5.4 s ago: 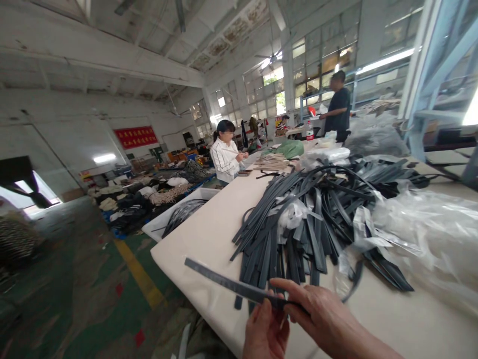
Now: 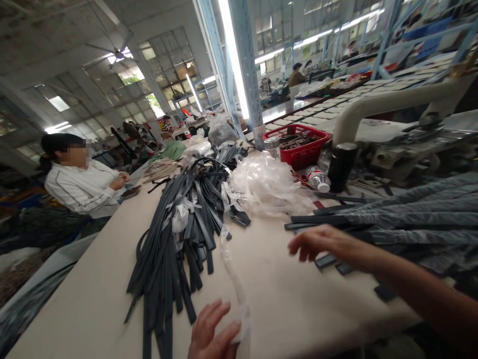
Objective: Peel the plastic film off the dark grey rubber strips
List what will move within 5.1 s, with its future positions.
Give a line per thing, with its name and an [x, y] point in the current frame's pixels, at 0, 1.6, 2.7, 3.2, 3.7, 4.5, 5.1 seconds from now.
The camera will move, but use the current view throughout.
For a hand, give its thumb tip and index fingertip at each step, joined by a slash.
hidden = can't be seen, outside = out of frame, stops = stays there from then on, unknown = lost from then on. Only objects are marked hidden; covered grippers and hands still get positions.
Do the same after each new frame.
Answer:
dark grey rubber strip: hidden hidden [219, 282] [253, 251] [258, 314] [198, 301] [190, 323]
clear plastic film sleeve: [236, 284] [212, 264] [194, 294] [113, 306] [143, 332] [152, 330] outside
right hand: [303, 233]/[297, 255] [211, 246]/[213, 254] [234, 277]/[230, 284] unknown

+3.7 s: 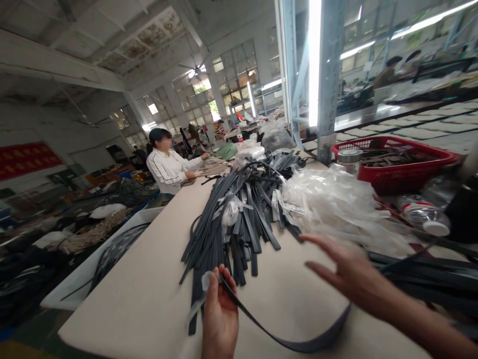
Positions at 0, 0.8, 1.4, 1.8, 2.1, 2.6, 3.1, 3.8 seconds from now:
dark grey rubber strip: [314, 345] [247, 297] [240, 314] [226, 308] [222, 318] [216, 335] [218, 330] [218, 327]
clear plastic film sleeve: [200, 299] [207, 301] [182, 326] [125, 357] [130, 334] outside outside outside
left hand: [215, 277]/[215, 271] [217, 285]/[219, 276] [206, 310]/[209, 301] [182, 319]/[184, 308] [177, 325]/[178, 315] [189, 335]/[192, 327] [195, 335]/[197, 328] [196, 332]/[199, 321]
right hand: [296, 276]/[287, 250] [255, 303]/[261, 320] [250, 315]/[249, 329] [235, 305]/[220, 295] [235, 308]/[222, 294] [229, 329]/[214, 310] [233, 327]/[216, 311] [241, 322]/[221, 307]

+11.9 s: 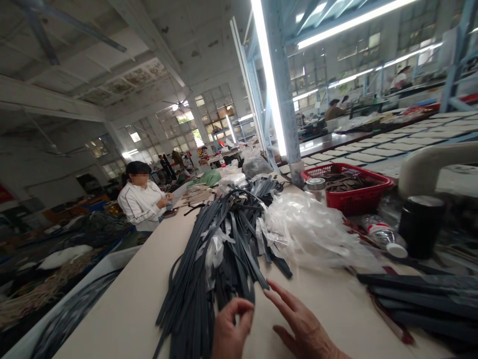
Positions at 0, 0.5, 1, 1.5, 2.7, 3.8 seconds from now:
dark grey rubber strip: [252, 264] [284, 305] [286, 312] [313, 357] outside outside
clear plastic film sleeve: hidden hidden hidden [303, 307] [246, 282] [169, 355]
left hand: [249, 307]/[251, 309] [270, 294]/[275, 298] unknown
right hand: [283, 324]/[264, 295] [274, 333]/[261, 340] [273, 323]/[275, 343] [281, 286]/[268, 307] [280, 299]/[271, 308] outside

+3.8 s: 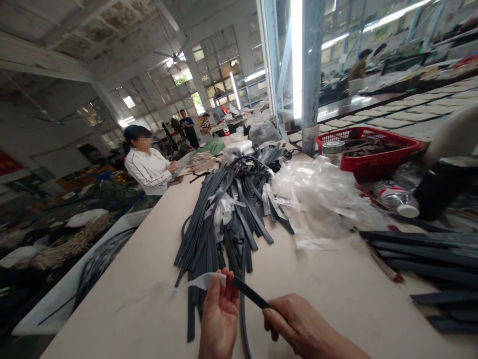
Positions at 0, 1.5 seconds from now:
dark grey rubber strip: [254, 297] [238, 326]
clear plastic film sleeve: [190, 284] [178, 308]
left hand: [218, 279]/[219, 274] [217, 314]/[220, 313]
right hand: [266, 309]/[269, 337] [252, 334]/outside

